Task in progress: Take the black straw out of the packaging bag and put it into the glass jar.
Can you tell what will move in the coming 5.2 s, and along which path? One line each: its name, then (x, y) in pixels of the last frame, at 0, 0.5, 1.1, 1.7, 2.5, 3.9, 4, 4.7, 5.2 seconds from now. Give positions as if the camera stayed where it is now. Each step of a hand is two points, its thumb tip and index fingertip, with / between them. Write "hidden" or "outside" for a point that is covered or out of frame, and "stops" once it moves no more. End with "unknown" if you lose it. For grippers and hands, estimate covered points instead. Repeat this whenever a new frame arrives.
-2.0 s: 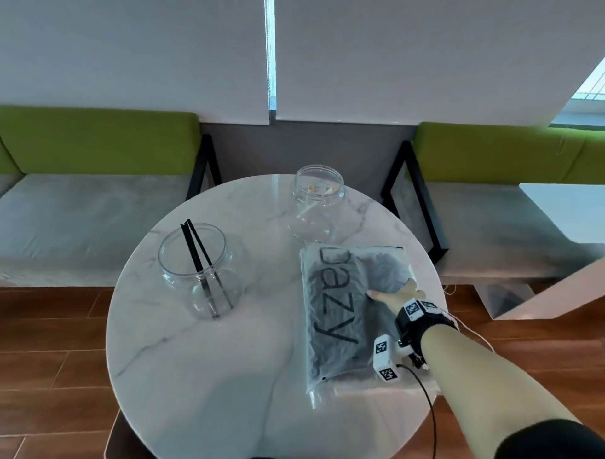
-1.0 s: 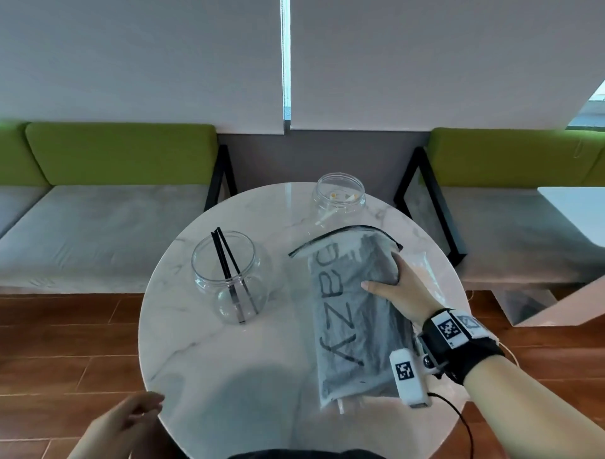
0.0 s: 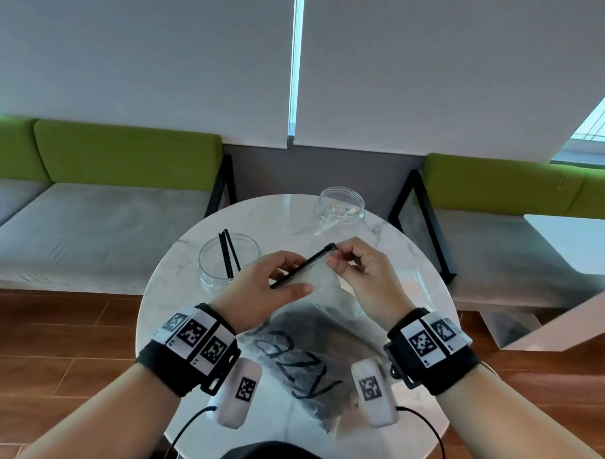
frosted zip bag of black straws: (310, 345) (313, 349) (326, 325) (319, 329) (325, 322) (326, 337) (329, 338) (307, 342) (270, 333)
left hand: (314, 289)/(310, 267) (313, 241)/(315, 242) (251, 279)/(251, 281) (261, 297)/(256, 267) (306, 312)/(286, 253) (317, 341)/(296, 265) (324, 347)/(303, 268) (300, 356)/(296, 276) (254, 311)/(241, 300)
right hand: (325, 260)/(331, 262) (318, 246)/(319, 245) (388, 213)/(384, 213) (355, 215)/(350, 219) (352, 257)/(352, 230) (353, 301)/(341, 306) (359, 292)/(341, 289) (316, 348)/(312, 313) (295, 322)/(298, 310)

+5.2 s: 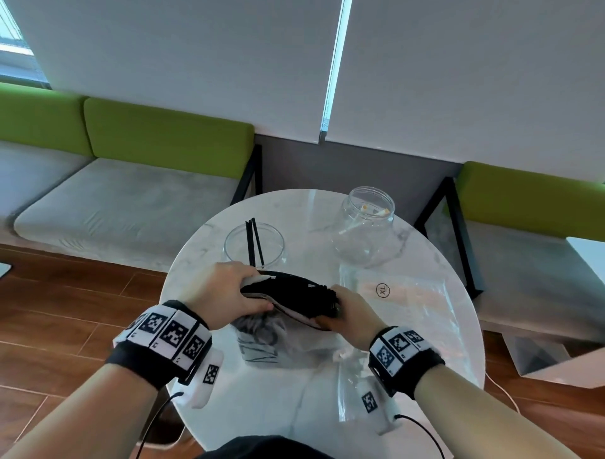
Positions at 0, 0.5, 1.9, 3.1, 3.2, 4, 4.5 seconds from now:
left hand: (275, 303)/(263, 290) (277, 311)/(262, 296) (259, 282)/(261, 286) (266, 318)/(257, 289) (266, 314)/(260, 290) (253, 322)/(239, 300) (243, 322)/(242, 306)
right hand: (313, 319)/(318, 307) (325, 299)/(329, 282) (290, 313)/(297, 279) (293, 309)/(300, 278) (293, 309)/(300, 278) (299, 324)/(299, 304) (297, 338)/(298, 336)

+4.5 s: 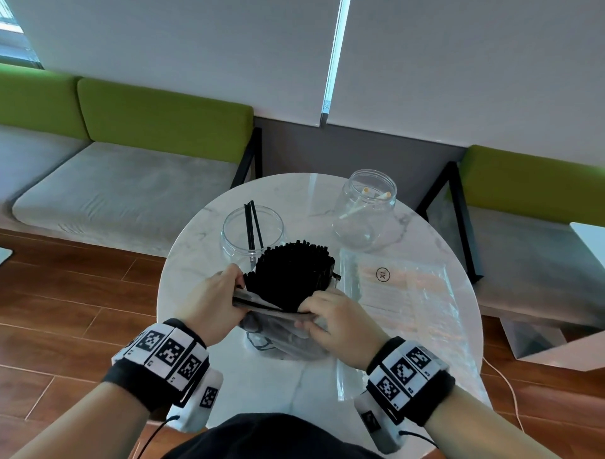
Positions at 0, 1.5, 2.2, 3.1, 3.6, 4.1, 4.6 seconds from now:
frosted zip bag of black straws: (286, 314) (286, 317) (298, 319) (288, 316) (293, 317) (295, 318) (281, 314)
left hand: (242, 304)/(240, 288) (266, 322)/(257, 286) (255, 317)/(260, 293) (260, 307)/(268, 283) (263, 309)/(267, 283) (261, 309)/(267, 281) (265, 312)/(271, 282)
right hand: (296, 320)/(298, 318) (297, 311)/(304, 296) (332, 274)/(339, 275) (292, 309)/(296, 294) (307, 291)/(310, 290) (332, 282)/(329, 268) (275, 314)/(281, 296)

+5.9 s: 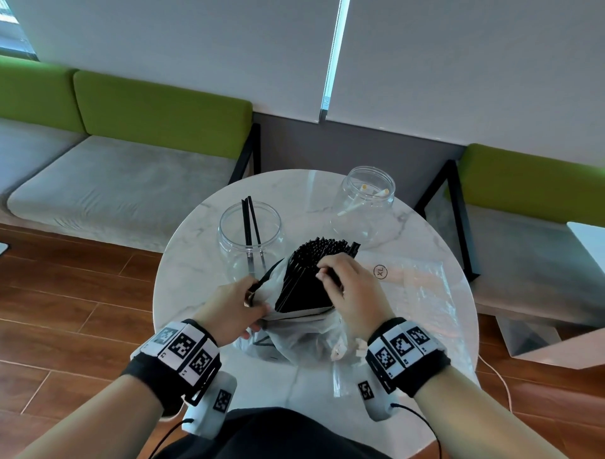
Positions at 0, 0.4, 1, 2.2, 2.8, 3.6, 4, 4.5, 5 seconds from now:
frosted zip bag of black straws: (298, 317) (301, 316) (291, 309) (275, 305) (278, 303) (279, 305) (278, 305) (281, 306) (284, 310)
left hand: (265, 304)/(263, 296) (263, 312)/(263, 307) (262, 307)/(259, 305) (261, 310)/(253, 307) (273, 319)/(271, 297) (284, 325)/(276, 309) (278, 319)/(264, 304) (275, 322)/(273, 302) (251, 318)/(264, 315)
right hand: (322, 274)/(321, 267) (327, 287)/(382, 239) (312, 295)/(319, 270) (281, 318)/(281, 310) (282, 325)/(283, 310) (287, 321)/(284, 311) (286, 320)/(286, 301) (289, 320)/(290, 308) (292, 315)/(296, 309)

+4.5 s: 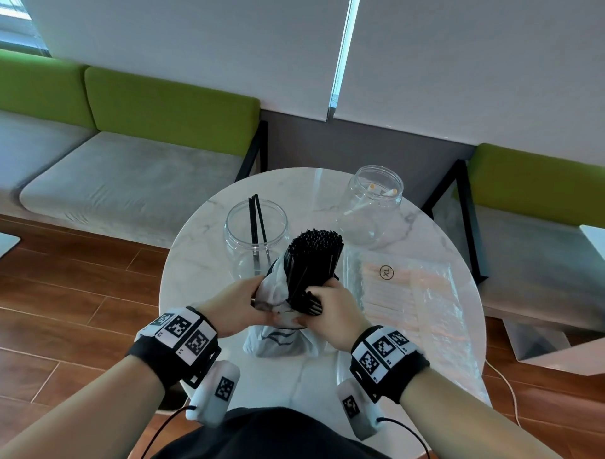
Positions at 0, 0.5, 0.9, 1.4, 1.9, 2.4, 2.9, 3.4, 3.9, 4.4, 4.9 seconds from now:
frosted zip bag of black straws: (286, 305) (289, 309) (303, 319) (301, 320) (299, 320) (305, 287) (301, 309) (292, 307) (261, 320) (212, 300) (215, 302)
left hand: (280, 321)/(278, 301) (256, 317)/(269, 314) (267, 322)/(272, 300) (270, 326)/(285, 308) (282, 346)/(285, 313) (307, 311)/(290, 269) (289, 330)/(281, 298) (272, 319)/(270, 299) (246, 331)/(243, 299) (199, 311)/(196, 292) (194, 300)/(190, 275)
right hand: (294, 319)/(295, 307) (297, 314)/(301, 309) (339, 279)/(352, 278) (337, 280)/(336, 270) (305, 337)/(323, 290) (310, 307)/(320, 278) (304, 336)/(310, 299) (296, 322)/(305, 277) (268, 324)/(269, 278) (216, 295)/(233, 251) (237, 272)/(249, 267)

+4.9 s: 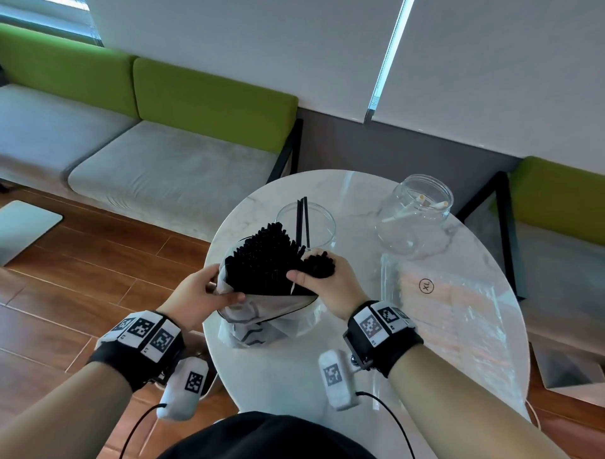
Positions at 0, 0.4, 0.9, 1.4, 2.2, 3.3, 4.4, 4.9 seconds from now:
frosted zip bag of black straws: (267, 303) (268, 298) (263, 294) (263, 293) (258, 292) (255, 294) (249, 302) (264, 301)
bunch of black straws: (317, 268) (339, 248) (393, 207) (353, 185) (316, 225) (309, 225) stops
bunch of black straws: hidden hidden hidden hidden hidden hidden (287, 290) (326, 262)
left hand: (247, 299)/(242, 274) (238, 295)/(239, 281) (227, 282)/(230, 269) (224, 282)/(228, 270) (223, 282)/(226, 267) (222, 290)/(223, 282) (223, 279)/(239, 279) (225, 271)/(236, 272)
right hand: (290, 276)/(303, 271) (327, 223)/(340, 225) (413, 148)/(424, 152) (360, 142)/(375, 146) (322, 217)/(341, 196) (300, 298)/(307, 273) (272, 304)/(270, 294) (306, 260)/(304, 259)

